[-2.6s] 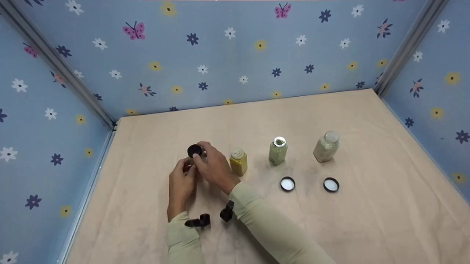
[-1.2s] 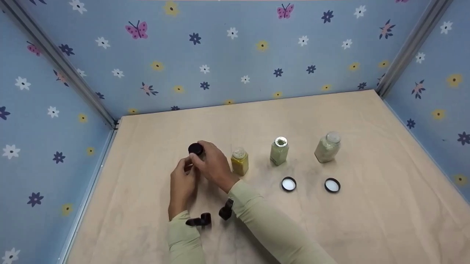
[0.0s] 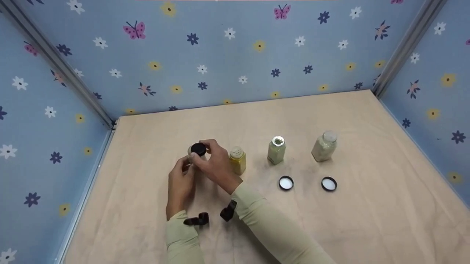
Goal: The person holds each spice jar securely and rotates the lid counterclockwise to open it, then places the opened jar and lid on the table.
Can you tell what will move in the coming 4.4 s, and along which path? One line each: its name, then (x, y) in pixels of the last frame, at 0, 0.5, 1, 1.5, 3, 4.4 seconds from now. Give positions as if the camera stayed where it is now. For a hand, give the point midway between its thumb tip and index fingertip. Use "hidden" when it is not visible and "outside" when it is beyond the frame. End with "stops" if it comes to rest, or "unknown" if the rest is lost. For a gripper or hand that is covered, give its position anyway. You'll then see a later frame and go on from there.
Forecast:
black round jar lid: (198, 150) (205, 153) (207, 157) (204, 167) (208, 175) (208, 179)
right hand: (191, 144) (197, 148) (199, 154) (196, 164) (197, 173) (198, 171)

